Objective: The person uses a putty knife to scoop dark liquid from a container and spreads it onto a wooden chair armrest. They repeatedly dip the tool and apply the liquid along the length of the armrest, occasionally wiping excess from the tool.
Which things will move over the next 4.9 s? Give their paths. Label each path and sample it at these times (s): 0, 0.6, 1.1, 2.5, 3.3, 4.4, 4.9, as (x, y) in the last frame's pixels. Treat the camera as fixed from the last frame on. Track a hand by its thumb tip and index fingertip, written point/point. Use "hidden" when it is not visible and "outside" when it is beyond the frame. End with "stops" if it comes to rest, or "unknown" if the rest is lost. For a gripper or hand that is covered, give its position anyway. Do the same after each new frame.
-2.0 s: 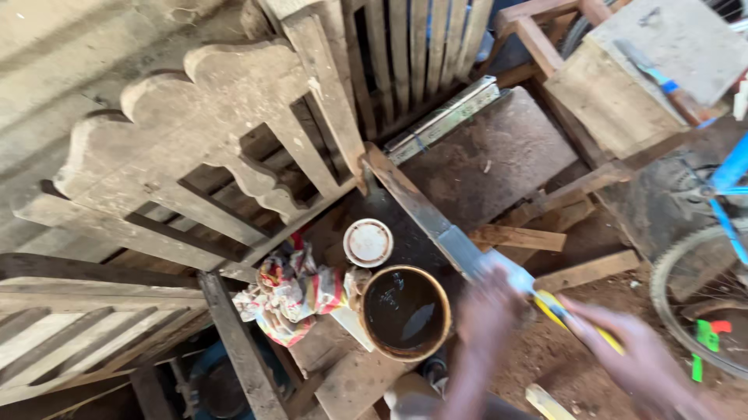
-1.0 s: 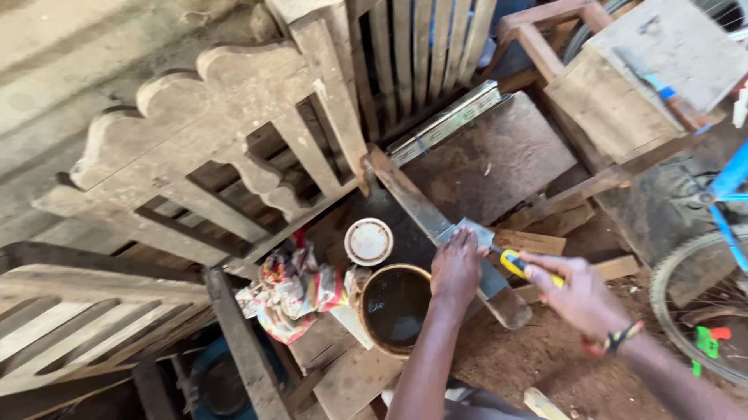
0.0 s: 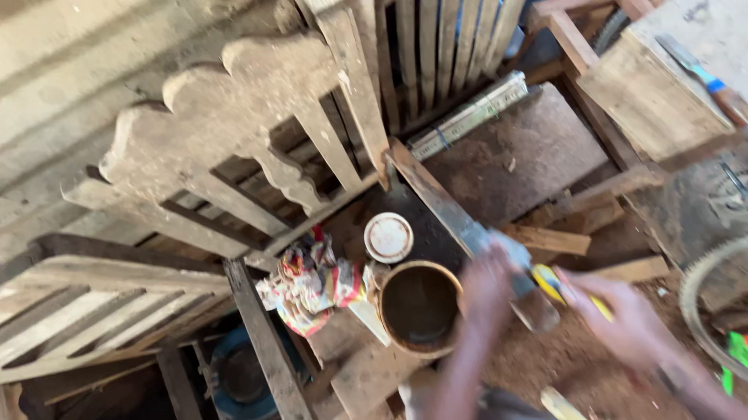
wide chisel-like putty knife with yellow and black handle: (542, 275) (527, 269) (554, 312) (486, 271) (557, 350) (531, 321) (498, 283)
left hand: (504, 277)/(501, 250) (488, 266)/(483, 242) (511, 313)/(509, 277) (460, 264)/(451, 242) (509, 332)/(498, 299) (492, 326)/(493, 296) (467, 282)/(457, 258)
right hand: (567, 294)/(561, 271) (552, 291)/(545, 268) (582, 336)/(573, 308) (512, 292)/(509, 275) (574, 367)/(565, 336) (563, 347)/(551, 318) (523, 304)/(517, 284)

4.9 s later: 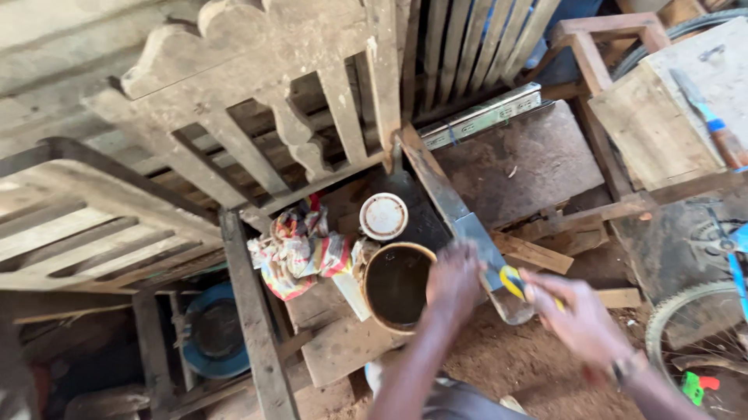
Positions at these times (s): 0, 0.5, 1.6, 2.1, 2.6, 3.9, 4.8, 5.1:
wide chisel-like putty knife with yellow and black handle: (508, 276) (512, 265) (534, 265) (543, 279) (565, 315) (556, 266) (567, 318) (537, 251)
left hand: (477, 272)/(470, 248) (481, 257)/(479, 243) (501, 259)/(497, 240) (504, 270)/(500, 253) (519, 320)/(524, 287) (522, 258)/(521, 245) (523, 312)/(531, 288) (507, 241)/(502, 226)
right hand: (531, 298)/(527, 279) (535, 278)/(532, 266) (563, 287)/(559, 273) (571, 300)/(562, 277) (587, 339)/(584, 310) (582, 289)/(579, 274) (589, 337)/(585, 313) (559, 266)/(558, 254)

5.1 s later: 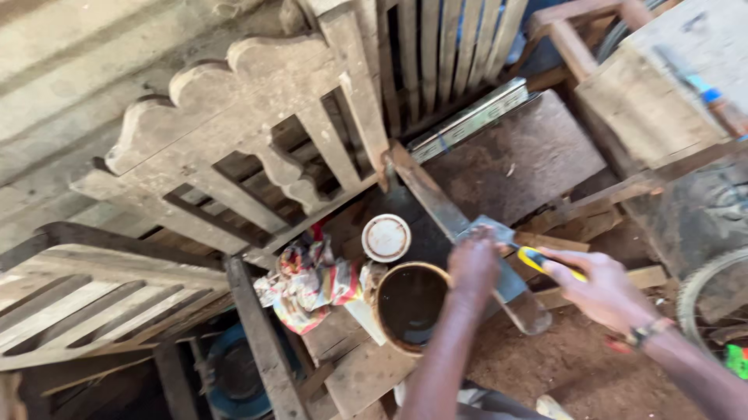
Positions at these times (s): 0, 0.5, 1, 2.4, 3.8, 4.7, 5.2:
wide chisel-like putty knife with yellow and black handle: (527, 255) (572, 283) (591, 324) (527, 260) (563, 355) (512, 284) (551, 301)
left hand: (497, 248)/(490, 233) (528, 287)/(525, 258) (549, 325)/(536, 286) (497, 252)/(491, 233) (512, 346)/(506, 312) (481, 281)/(482, 271) (505, 308)/(504, 290)
right hand: (550, 271)/(549, 256) (598, 306)/(590, 280) (612, 345)/(607, 317) (554, 278)/(553, 262) (582, 374)/(572, 341) (533, 300)/(528, 284) (577, 323)/(564, 299)

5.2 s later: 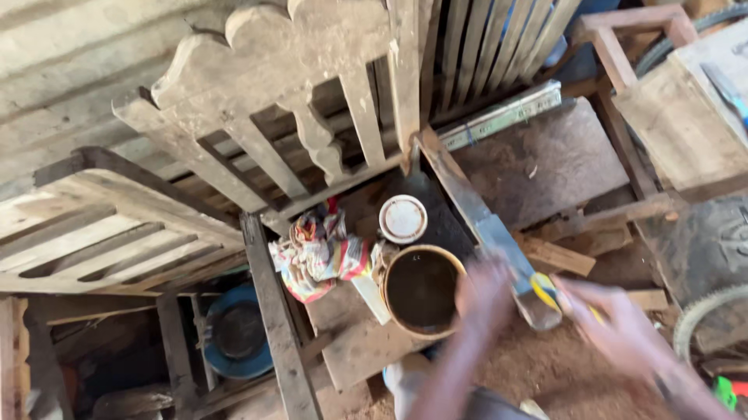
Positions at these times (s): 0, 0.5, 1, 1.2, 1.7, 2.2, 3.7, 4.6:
wide chisel-like putty knife with yellow and black handle: (541, 285) (565, 329) (531, 330) (517, 277) (544, 308) (571, 345) (510, 254) (584, 301)
left hand: (495, 290)/(496, 273) (514, 328)/(513, 316) (495, 326)/(482, 296) (478, 287)/(475, 265) (495, 316)/(496, 297) (524, 336)/(518, 307) (485, 244)/(478, 240) (533, 243)/(527, 235)
right hand: (565, 305)/(554, 283) (587, 351)/(580, 320) (551, 344)/(545, 319) (547, 300)/(539, 281) (571, 327)/(562, 305) (583, 350)/(571, 322) (535, 271)/(532, 256) (603, 340)/(596, 304)

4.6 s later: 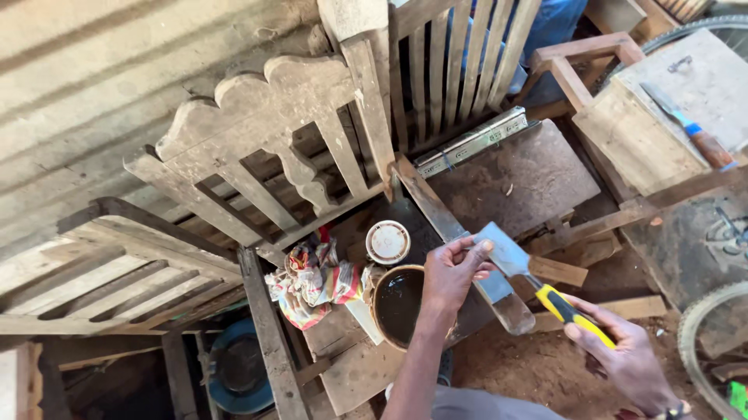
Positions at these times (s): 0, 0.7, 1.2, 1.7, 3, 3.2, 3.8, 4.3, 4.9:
wide chisel-like putty knife with yellow and black handle: (546, 294) (580, 309) (586, 305) (580, 303) (564, 295) (565, 296) (563, 303) (513, 303) (447, 309)
left hand: (489, 244)/(488, 238) (522, 267)/(519, 268) (541, 256)/(537, 267) (571, 246)/(573, 250) (552, 226)/(550, 243) (563, 233)/(552, 244) (590, 258)/(553, 244) (418, 273)/(412, 278) (412, 297)/(405, 292)
right hand: (570, 331)/(565, 299) (587, 341)/(585, 312) (596, 331)/(590, 300) (589, 336)/(557, 316) (570, 324)/(541, 306) (572, 324)/(544, 305) (581, 329)/(544, 322) (523, 332)/(512, 324) (456, 327)/(455, 307)

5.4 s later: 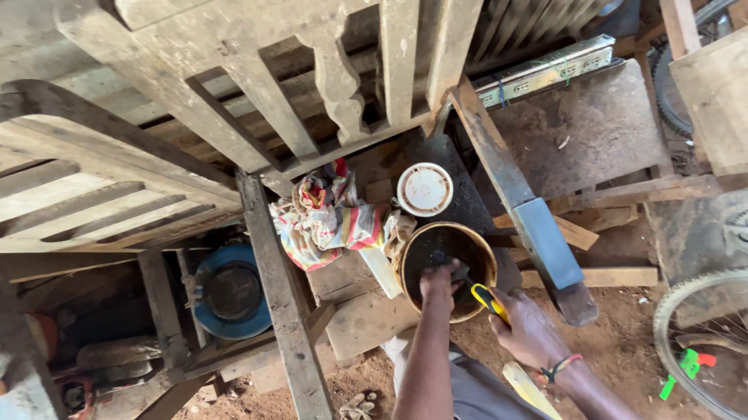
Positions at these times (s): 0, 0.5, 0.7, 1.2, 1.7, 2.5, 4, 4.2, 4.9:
wide chisel-like putty knife with yellow and black handle: (479, 292) (486, 293) (490, 296) (643, 318) (719, 332) outside outside outside (738, 315)
left hand: (456, 257)/(443, 259) (451, 260)/(443, 260) (448, 256)/(444, 254) (553, 255)/(551, 260) (612, 267)/(601, 262) (643, 264)/(635, 262) (707, 248)/(680, 241) (739, 255)/(708, 249) outside/(723, 236)
right hand: (495, 318)/(493, 286) (502, 317)/(499, 285) (507, 324)/(505, 292) (676, 378)/(675, 328) outside outside outside (735, 382)/(743, 330) (715, 351)/(719, 301)

